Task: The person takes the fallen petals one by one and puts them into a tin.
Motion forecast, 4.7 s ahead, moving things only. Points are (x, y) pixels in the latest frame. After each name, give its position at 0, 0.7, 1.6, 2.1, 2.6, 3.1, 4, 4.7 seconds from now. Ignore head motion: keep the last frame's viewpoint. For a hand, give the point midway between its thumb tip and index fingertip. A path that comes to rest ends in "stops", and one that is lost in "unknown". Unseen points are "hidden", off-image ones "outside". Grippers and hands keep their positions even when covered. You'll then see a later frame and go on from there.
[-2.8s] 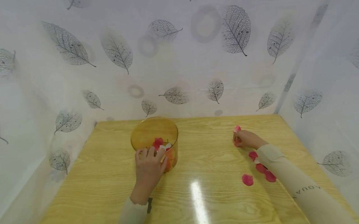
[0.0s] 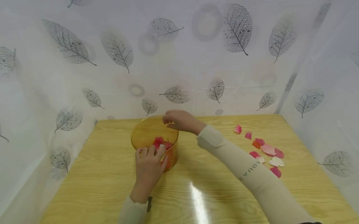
small dark pink petal: (248, 136) hidden (248, 135) (240, 128) (197, 118) (154, 134) hidden hidden
right hand: (166, 126) (233, 133) (248, 137) (238, 132) (194, 121) (152, 138) (200, 132) (259, 139)

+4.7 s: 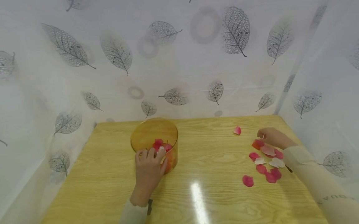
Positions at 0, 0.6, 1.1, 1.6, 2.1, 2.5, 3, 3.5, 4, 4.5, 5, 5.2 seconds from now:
orange-red petal: (256, 146) (256, 144) (256, 146) (236, 131) (181, 117) (162, 131) (167, 143) stops
round magenta petal: (248, 181) (248, 181) (248, 181) (248, 181) (248, 181) (248, 181) (248, 181) (248, 181) (248, 181) (248, 181) (247, 177) (244, 174)
right hand: (258, 140) (254, 147) (256, 147) (233, 133) (179, 123) (160, 135) (166, 133) (212, 131) (243, 154) (244, 179) (245, 179) (243, 175)

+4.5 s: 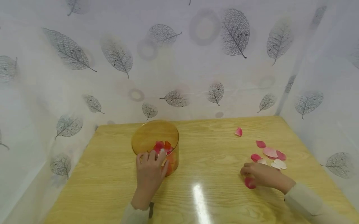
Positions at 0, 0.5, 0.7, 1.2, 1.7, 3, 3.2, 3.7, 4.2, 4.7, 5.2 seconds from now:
round magenta petal: (250, 183) (248, 179) (246, 175) (212, 142) (168, 129) hidden hidden hidden hidden hidden hidden
dark pink petal: (261, 144) (261, 144) (261, 144) (261, 144) (261, 144) (261, 144) (261, 144) (261, 143) (262, 144) (255, 132) (210, 119)
right hand: (245, 181) (247, 180) (244, 177) (209, 147) (167, 134) (245, 135) (257, 137) (259, 145) (261, 146) (253, 136) (208, 124)

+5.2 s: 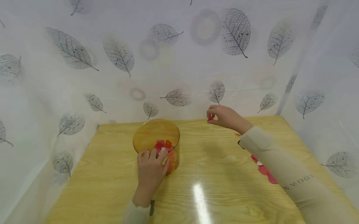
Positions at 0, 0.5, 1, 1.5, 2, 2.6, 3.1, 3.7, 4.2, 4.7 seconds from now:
dark pink petal: (211, 118) (170, 122) (155, 141) hidden hidden hidden hidden hidden hidden hidden
large light pink petal: (270, 151) (270, 151) (270, 151) (270, 151) (270, 151) (270, 151) (268, 151) (244, 132) (197, 123) (160, 139)
right hand: (209, 123) (168, 128) (166, 132) (198, 133) (246, 138) (265, 149) (269, 148) (245, 131) (198, 123) (160, 136)

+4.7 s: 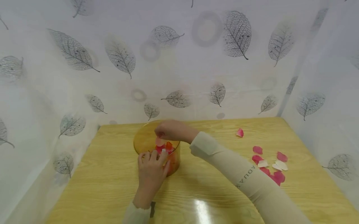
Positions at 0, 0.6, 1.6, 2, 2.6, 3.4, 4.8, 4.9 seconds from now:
rose pink petal: (257, 150) (257, 150) (257, 150) (257, 150) (258, 149) (241, 134) hidden hidden
right hand: (161, 137) (167, 136) (255, 142) (258, 148) (256, 151) (240, 137) (157, 144) (160, 142)

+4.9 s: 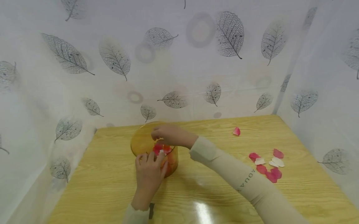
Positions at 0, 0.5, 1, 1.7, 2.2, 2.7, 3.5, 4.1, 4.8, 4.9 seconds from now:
deep pink oval petal: (278, 154) (278, 154) (278, 154) (278, 153) (278, 153) (265, 140) (174, 125) (166, 137) hidden hidden
right hand: (157, 143) (200, 132) (259, 136) (276, 153) (277, 153) (264, 140) (172, 127) (163, 138) (184, 135) (192, 135)

